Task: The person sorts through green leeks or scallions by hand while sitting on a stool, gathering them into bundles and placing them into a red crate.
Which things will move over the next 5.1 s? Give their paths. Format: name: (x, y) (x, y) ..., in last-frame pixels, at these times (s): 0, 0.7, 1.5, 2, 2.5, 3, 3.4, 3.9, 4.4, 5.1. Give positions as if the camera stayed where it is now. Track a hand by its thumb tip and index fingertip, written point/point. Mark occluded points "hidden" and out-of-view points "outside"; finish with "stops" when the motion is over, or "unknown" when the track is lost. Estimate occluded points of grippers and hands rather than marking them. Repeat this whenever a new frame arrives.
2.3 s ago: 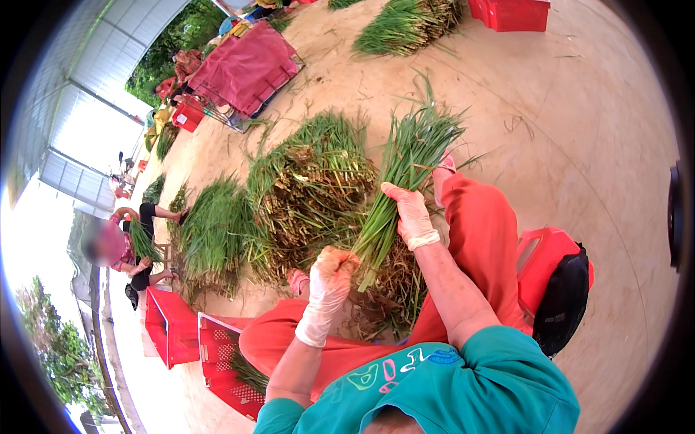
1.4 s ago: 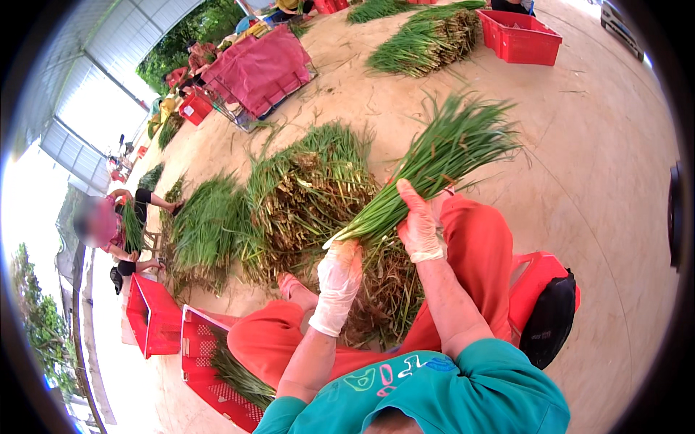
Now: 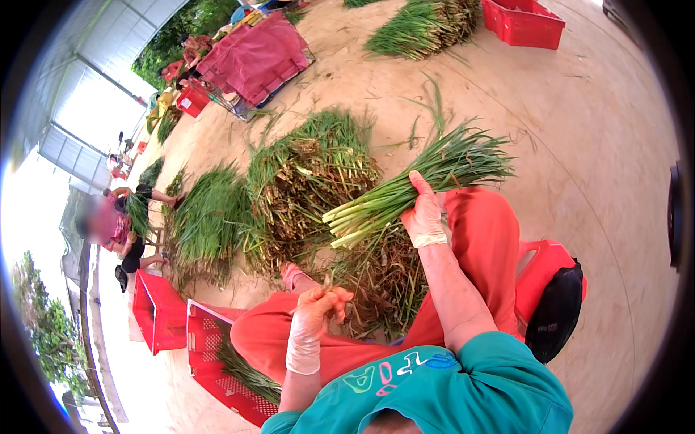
bunch of green scallions: (413, 187) (420, 168) (393, 189) (379, 197) (381, 211) (402, 189) (400, 175) (409, 183) (406, 173) (395, 179)
left hand: (336, 292)/(341, 287) (352, 307)/(347, 294) (351, 257)/(350, 251) (362, 267)/(370, 266) (360, 264)/(367, 269) (341, 280)/(346, 284) (356, 234)/(359, 239) (330, 362)/(329, 362) (367, 246)/(367, 246) (350, 247)/(355, 247)
right hand: (413, 172)/(410, 172) (407, 175)/(408, 166) (392, 192)/(371, 189) (383, 200)/(361, 195) (377, 200)/(367, 199) (391, 186)/(394, 179) (370, 195)/(376, 182) (398, 179)/(406, 168) (382, 188)/(389, 173) (373, 195)/(378, 183)

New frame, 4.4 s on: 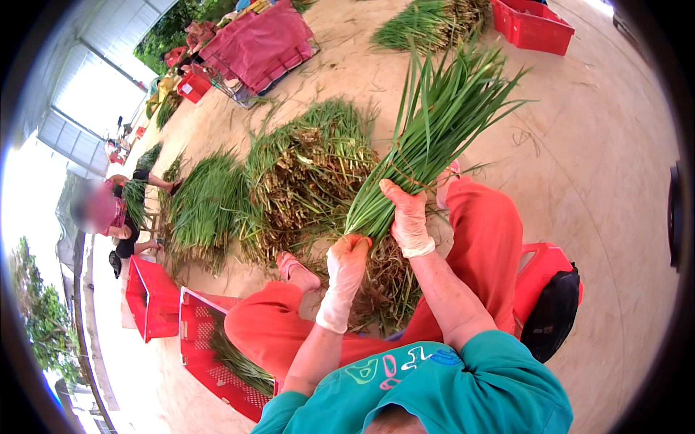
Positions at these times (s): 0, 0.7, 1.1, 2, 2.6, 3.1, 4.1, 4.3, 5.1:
bunch of green scallions: (409, 167) (398, 173) (399, 175) (398, 182) (403, 178) (403, 181) (408, 183) (399, 179) (353, 207)
left hand: (365, 239)/(366, 240) (349, 240)/(353, 241) (351, 254)/(351, 260) (335, 261)/(334, 258) (352, 252)/(346, 242) (348, 261)/(346, 251) (305, 264)/(314, 274) (348, 259)/(345, 253) (331, 182)/(330, 180)
right hand: (385, 181)/(392, 167) (375, 188)/(380, 176) (379, 185)/(384, 174) (390, 182)/(390, 175) (402, 171)/(404, 162) (399, 174)/(403, 164) (402, 175)/(404, 168) (386, 181)/(392, 171) (348, 230)/(345, 211)

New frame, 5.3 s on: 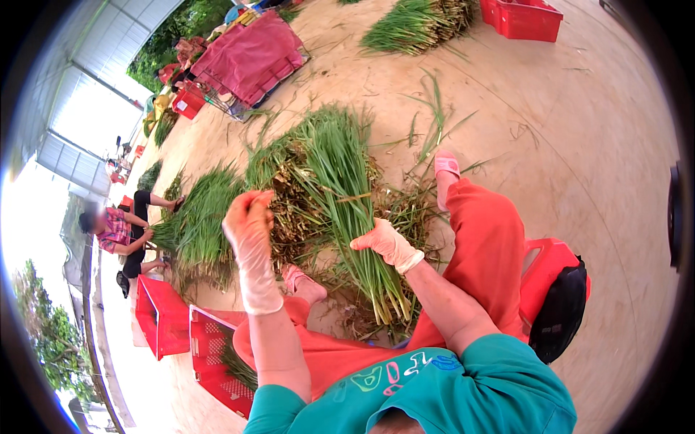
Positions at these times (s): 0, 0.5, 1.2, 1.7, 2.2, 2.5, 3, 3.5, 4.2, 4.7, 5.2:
bunch of green scallions: (355, 219) (350, 219) (341, 222) (369, 212) (369, 201) (378, 212) (388, 199) (397, 194) (416, 184) (395, 193) (402, 180)
left hand: (265, 195)/(264, 192) (345, 212)/(339, 201) (294, 168)/(294, 164) (295, 287)/(291, 285) (364, 250)/(352, 219) (362, 250)/(362, 225) (357, 254)/(347, 226) (355, 261)/(354, 255) (323, 306)/(319, 301) (339, 257)/(340, 249) (353, 237)/(358, 241)
right hand: (353, 245)/(348, 227) (346, 251)/(342, 230) (346, 254)/(338, 235) (363, 224)/(357, 207) (376, 193)/(366, 192) (374, 197)/(363, 198) (377, 194)/(372, 195) (381, 190)/(377, 189) (425, 162)/(421, 162) (400, 179)/(394, 179) (373, 196)/(377, 177)

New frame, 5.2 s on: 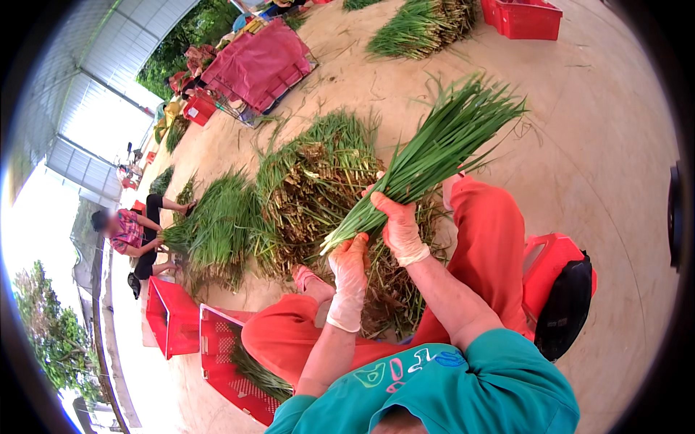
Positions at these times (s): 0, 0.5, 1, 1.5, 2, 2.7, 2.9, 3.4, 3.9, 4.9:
bunch of green scallions: (404, 179) (401, 186) (407, 189) (393, 199) (382, 211) (377, 207) (378, 222) (378, 215) (373, 222) (356, 231)
left hand: (359, 235)/(364, 239) (369, 303)/(365, 312) (344, 275)/(340, 265) (335, 241)/(338, 240) (345, 245)/(347, 243) (346, 258)/(348, 252) (357, 261)/(359, 248) (365, 256)/(364, 248) (324, 240)/(325, 240) (292, 168)/(291, 168)
right hand: (377, 194)/(381, 177) (387, 189)/(381, 182) (410, 177)/(395, 166) (393, 188)/(373, 182) (382, 198)/(363, 198) (387, 195)/(360, 193) (390, 199)/(357, 196) (384, 206)/(355, 197) (382, 210)/(351, 207) (368, 236)/(335, 231)

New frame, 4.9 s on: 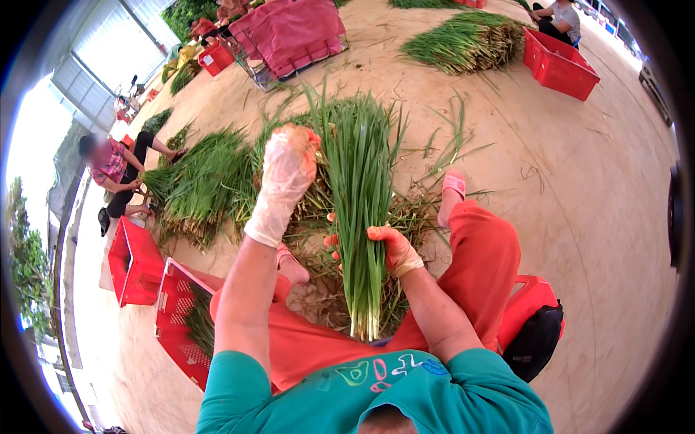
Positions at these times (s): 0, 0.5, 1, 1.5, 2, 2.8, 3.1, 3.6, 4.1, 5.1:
bunch of green scallions: (361, 222) (361, 224) (375, 221) (374, 225) (369, 224) (376, 226) (380, 220) (386, 224) (384, 219) (405, 210)
left hand: (314, 140)/(312, 140) (267, 207)/(262, 191) (341, 252)/(345, 250) (345, 244)/(346, 227) (333, 213)/(334, 211) (349, 257)/(348, 252) (352, 251)/(350, 254) (330, 242)/(337, 244) (332, 265)/(342, 254) (322, 305)/(322, 300)
right hand: (373, 231)/(336, 217) (368, 226)/(334, 218) (386, 224)/(355, 202) (393, 226)/(354, 201) (388, 227)/(349, 205) (395, 225)/(350, 199) (399, 224)/(355, 193) (402, 210)/(368, 189) (386, 204)/(369, 197) (416, 194)/(403, 177)

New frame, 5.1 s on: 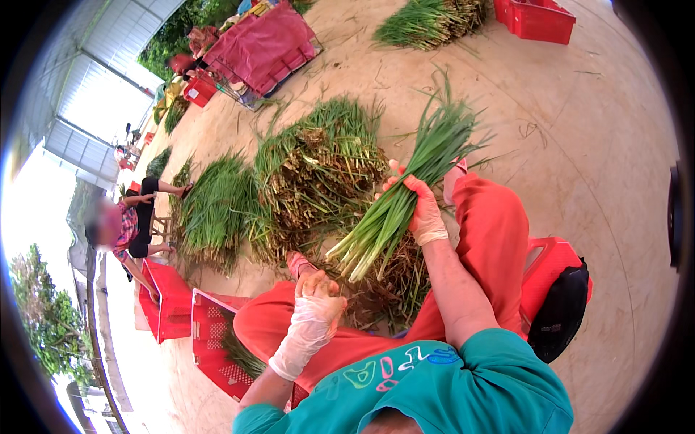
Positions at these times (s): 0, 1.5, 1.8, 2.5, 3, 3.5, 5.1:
bunch of green scallions: (402, 197) (394, 188) (397, 194) (404, 191) (401, 196) (412, 184) (417, 188)
left hand: (338, 305)/(337, 301) (355, 280)/(360, 276) (289, 303)/(289, 300) (328, 264)/(319, 246) (334, 255)/(333, 245) (334, 264)/(342, 261) (342, 298)/(349, 296)
right hand: (407, 179)/(393, 164) (391, 194)/(372, 171) (408, 186)/(391, 166) (422, 174)/(409, 152) (414, 180)/(403, 159) (417, 181)/(403, 152) (424, 171)/(418, 155)

